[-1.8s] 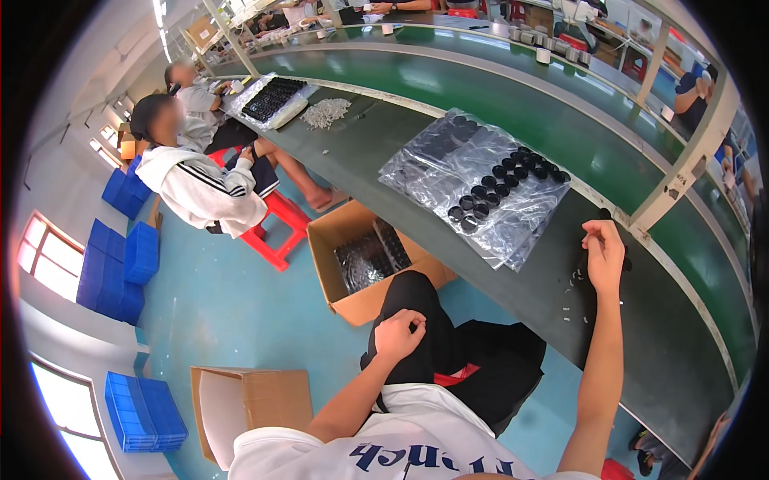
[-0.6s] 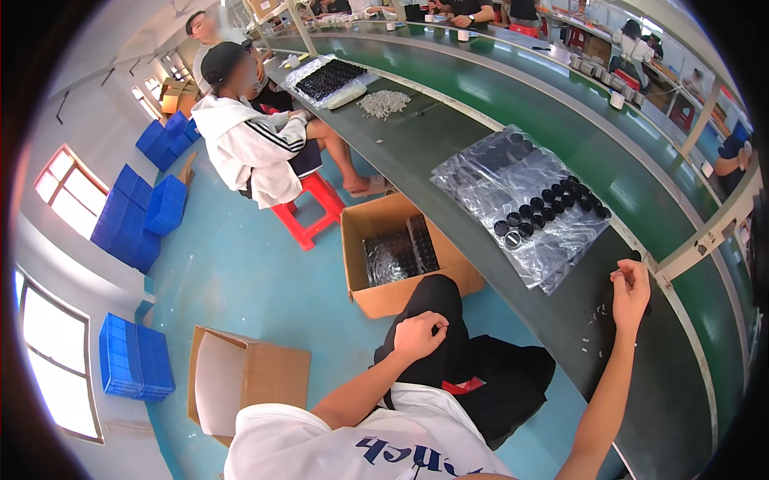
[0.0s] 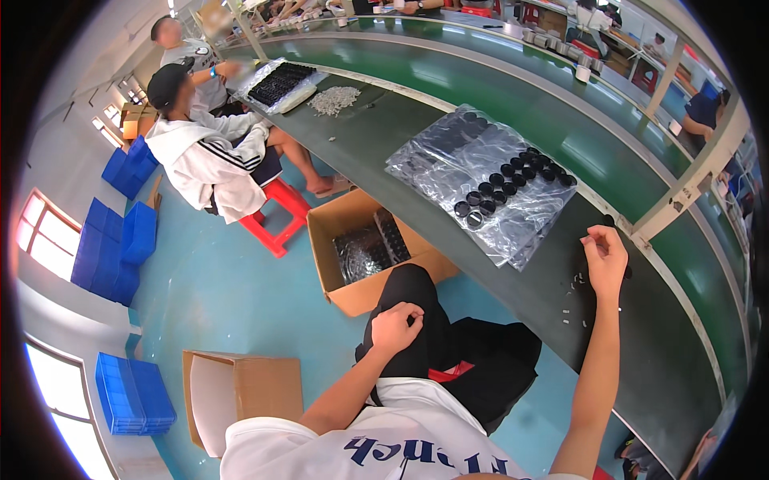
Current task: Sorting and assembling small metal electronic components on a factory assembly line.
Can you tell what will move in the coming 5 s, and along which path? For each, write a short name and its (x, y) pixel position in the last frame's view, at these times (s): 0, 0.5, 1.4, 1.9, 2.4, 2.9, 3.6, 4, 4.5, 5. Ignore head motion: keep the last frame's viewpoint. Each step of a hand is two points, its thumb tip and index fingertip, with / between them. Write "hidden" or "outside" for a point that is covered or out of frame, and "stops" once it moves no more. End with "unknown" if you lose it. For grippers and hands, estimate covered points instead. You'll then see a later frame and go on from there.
left hand: (419, 317)/(420, 314) (420, 317)/(421, 313) (422, 316)/(422, 313) (424, 317)/(425, 314) (420, 310)/(419, 306) (543, 275)/(543, 267) (575, 321)/(589, 304) (580, 326)/(599, 299) (581, 314)/(581, 306) (570, 325)/(579, 304)
right hand: (592, 240)/(592, 231) (590, 239)/(593, 230) (591, 240)/(593, 231) (595, 241)/(596, 232) (601, 232)/(598, 225) (600, 238)/(597, 231) (617, 247)/(612, 238) (623, 243)/(619, 235) (624, 246)/(621, 239) (622, 240)/(619, 233)

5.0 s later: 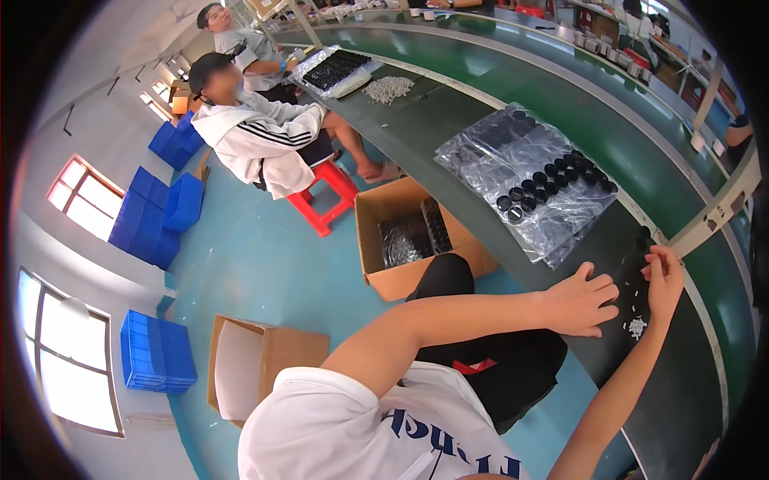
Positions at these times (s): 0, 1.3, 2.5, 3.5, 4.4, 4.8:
left hand: (595, 334)/(606, 313) (446, 290)/(444, 287) (452, 290)/(435, 273) (461, 295)/(445, 275) stops
right hand: (656, 254)/(654, 247) (642, 264)/(638, 258) (592, 287)/(594, 283) (619, 259)/(619, 249) (617, 254)/(615, 250) (620, 256)/(614, 253)

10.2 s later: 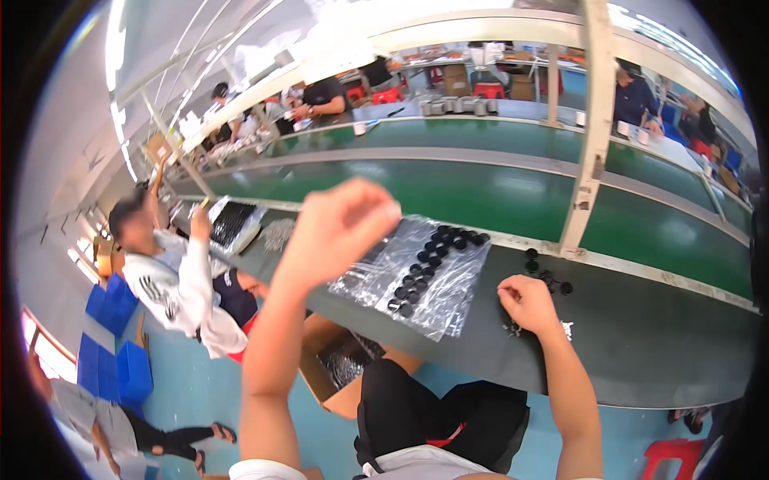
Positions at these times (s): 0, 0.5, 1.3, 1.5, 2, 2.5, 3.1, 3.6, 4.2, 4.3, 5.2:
clear plastic bag of small metal parts: hidden outside (323, 26) (254, 118) (228, 278) (233, 268) stops
left hand: (392, 213)/(384, 206) outside outside (235, 121)/(218, 117) (243, 302)/(233, 299) (349, 357)/(349, 354) (398, 378)/(390, 356) (394, 372)/(385, 357) (391, 373)/(383, 359) (391, 372)/(382, 357) (417, 364)/(400, 344)

